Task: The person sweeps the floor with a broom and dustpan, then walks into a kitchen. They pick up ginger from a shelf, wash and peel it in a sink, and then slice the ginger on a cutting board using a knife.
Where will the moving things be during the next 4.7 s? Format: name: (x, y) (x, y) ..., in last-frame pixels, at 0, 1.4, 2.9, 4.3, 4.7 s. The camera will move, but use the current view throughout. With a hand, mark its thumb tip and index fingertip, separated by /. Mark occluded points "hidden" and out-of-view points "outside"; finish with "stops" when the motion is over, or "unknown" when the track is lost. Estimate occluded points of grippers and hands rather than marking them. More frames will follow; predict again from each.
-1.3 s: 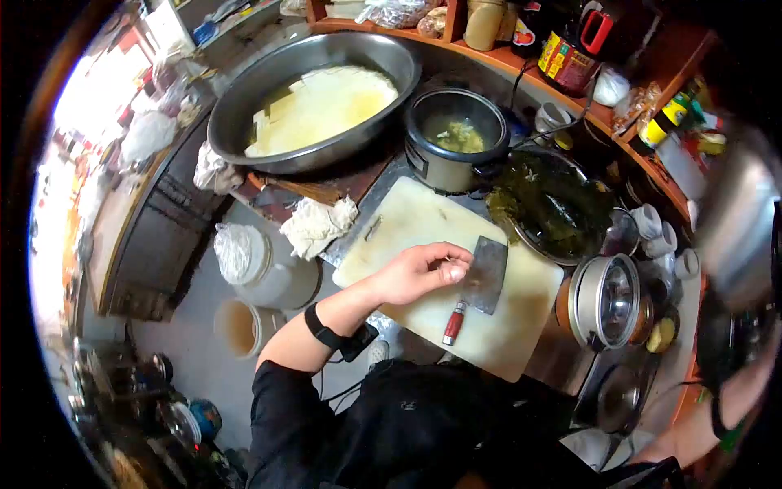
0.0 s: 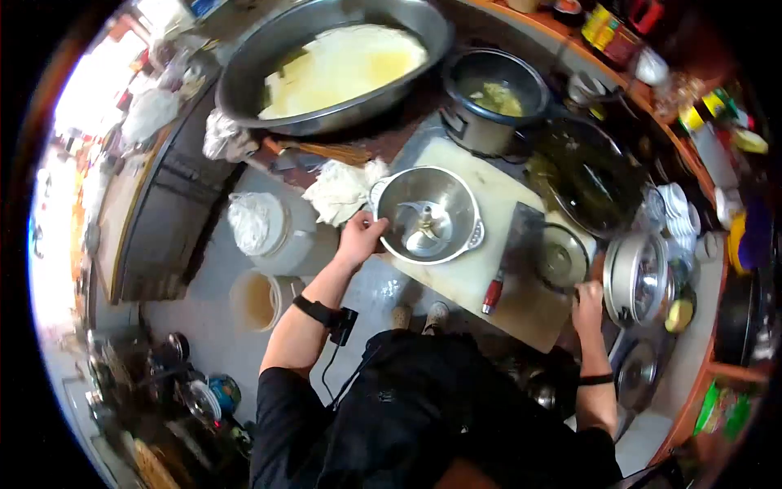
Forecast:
steel food chopper bowl: (428, 216) (402, 207) stops
left hand: (385, 220)/(380, 224) (154, 367)/(157, 366) (184, 90)/(189, 91) (387, 28)/(399, 31) outside
right hand: (580, 302)/(579, 284) (224, 289)/(230, 286) (156, 118)/(164, 114) outside (273, 2)/(277, 7)

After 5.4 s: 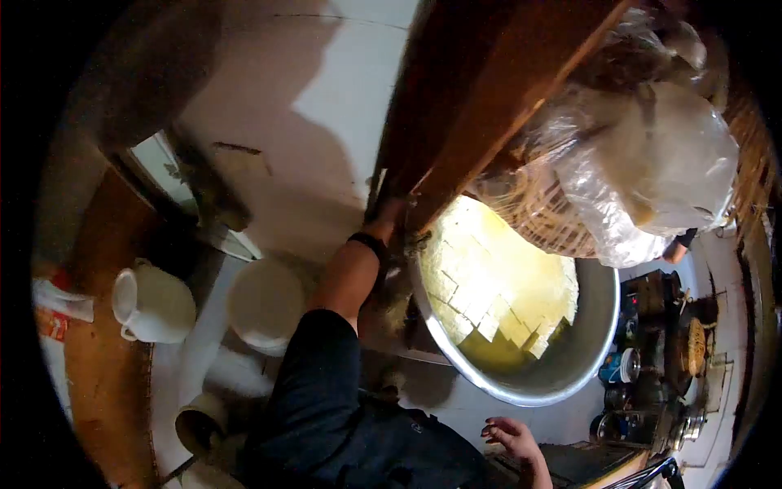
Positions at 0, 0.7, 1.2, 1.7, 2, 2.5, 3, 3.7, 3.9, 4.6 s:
knobby ginger root: hidden hidden (383, 219) (351, 326) (471, 425) (650, 401) (666, 393) (675, 355) (674, 341) (670, 290)
left hand: (407, 194)/(409, 186) (392, 225)/(394, 214) (377, 232)/(368, 209) (317, 299)/(326, 280) (461, 425)/(472, 388) (649, 404)/(651, 398) (676, 378)/(672, 378) (645, 343)/(643, 345) (641, 337)/(638, 339) (647, 282)/(644, 281)
right hand: (492, 430)/(488, 424) (457, 429)/(453, 422) (449, 433)/(444, 425) (435, 421)/(432, 399) (484, 441)/(479, 404) (649, 413)/(647, 398) (665, 401)/(665, 393) (676, 360)/(674, 357) (675, 346)/(675, 343) (674, 294)/(670, 290)

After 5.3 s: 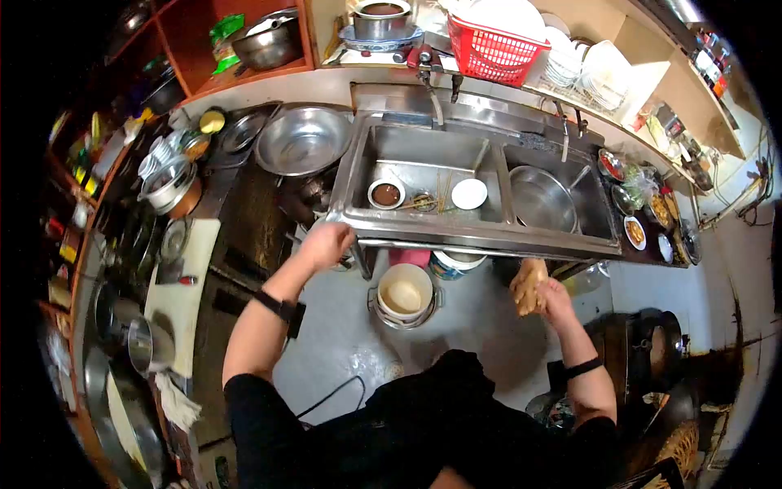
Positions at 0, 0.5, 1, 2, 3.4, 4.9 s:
knobby ginger root: (529, 286) (471, 166) (453, 166) (438, 158) (440, 149) (439, 141)
left hand: (352, 237)/(345, 238) (400, 101)/(390, 92) (408, 94)/(400, 93) (434, 143)/(431, 146) (436, 139)/(433, 143) (429, 131)/(425, 133)
right hand: (536, 283)/(529, 281) (476, 161)/(476, 167) (455, 165)/(457, 165) (442, 150)/(448, 148) (441, 142)/(445, 143) (446, 137)/(447, 133)

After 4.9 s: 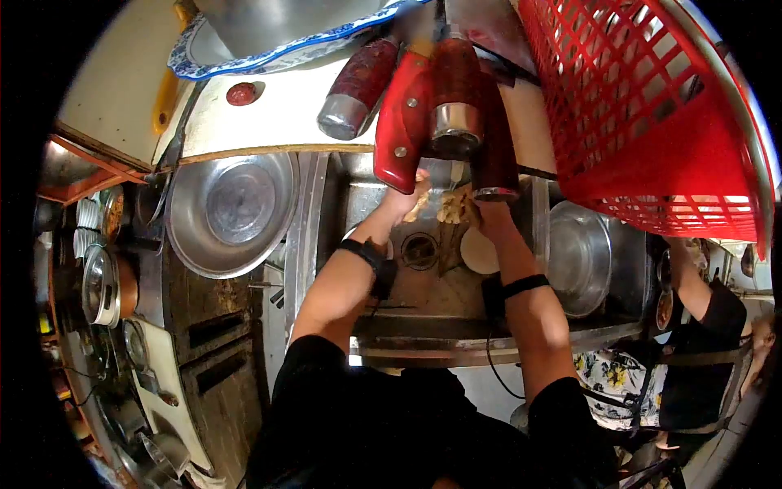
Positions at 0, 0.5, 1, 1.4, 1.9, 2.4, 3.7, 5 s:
left hand: (435, 182)/(427, 183) (440, 220)/(436, 216) (443, 212)/(440, 220) (441, 197)/(446, 199) (428, 182)/(439, 190) (428, 183)/(437, 187) (433, 175)/(438, 175) (451, 192)/(445, 201)
right hand: (466, 200)/(468, 189) (453, 199)/(458, 182) (460, 197)/(459, 187) (463, 186)/(463, 188) (453, 189)/(454, 186) (452, 195)/(450, 189) (457, 179)/(456, 178) (448, 215)/(447, 211)

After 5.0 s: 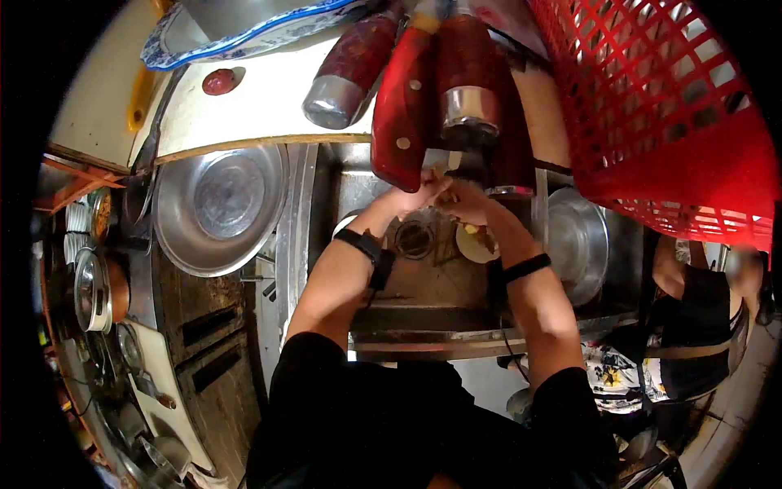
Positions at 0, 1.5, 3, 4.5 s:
knobby ginger root: (445, 192) (454, 191) (453, 199) (201, 310)
left hand: (448, 185)/(441, 194) (430, 159)/(431, 156) (443, 161)/(447, 162) (166, 330)/(174, 312)
right hand: (444, 208)/(443, 203) (458, 178)/(455, 177) (452, 199)/(454, 186) (194, 281)/(209, 278)

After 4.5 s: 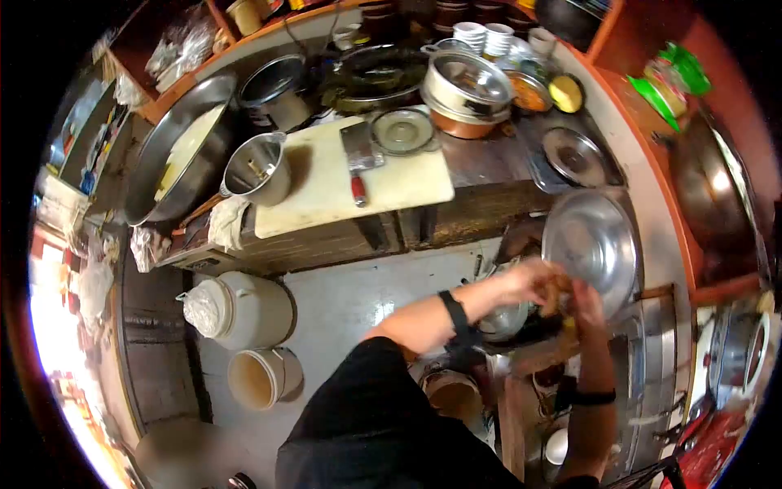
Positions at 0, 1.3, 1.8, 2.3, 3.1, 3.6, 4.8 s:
knobby ginger root: (558, 300) (589, 315) (605, 419) (612, 418) (604, 420) stops
left hand: (553, 271)/(560, 274) (582, 315)/(583, 316) (611, 413)/(608, 411) (620, 409)/(615, 415) (621, 415)/(621, 413) (624, 410)/(619, 411) (626, 419)/(618, 422)
right hand: (573, 286)/(565, 291) (608, 309)/(597, 307) (617, 420)/(611, 419) (615, 422)/(614, 419) (604, 418)/(604, 416) (608, 420)/(613, 416) (618, 410)/(610, 411)

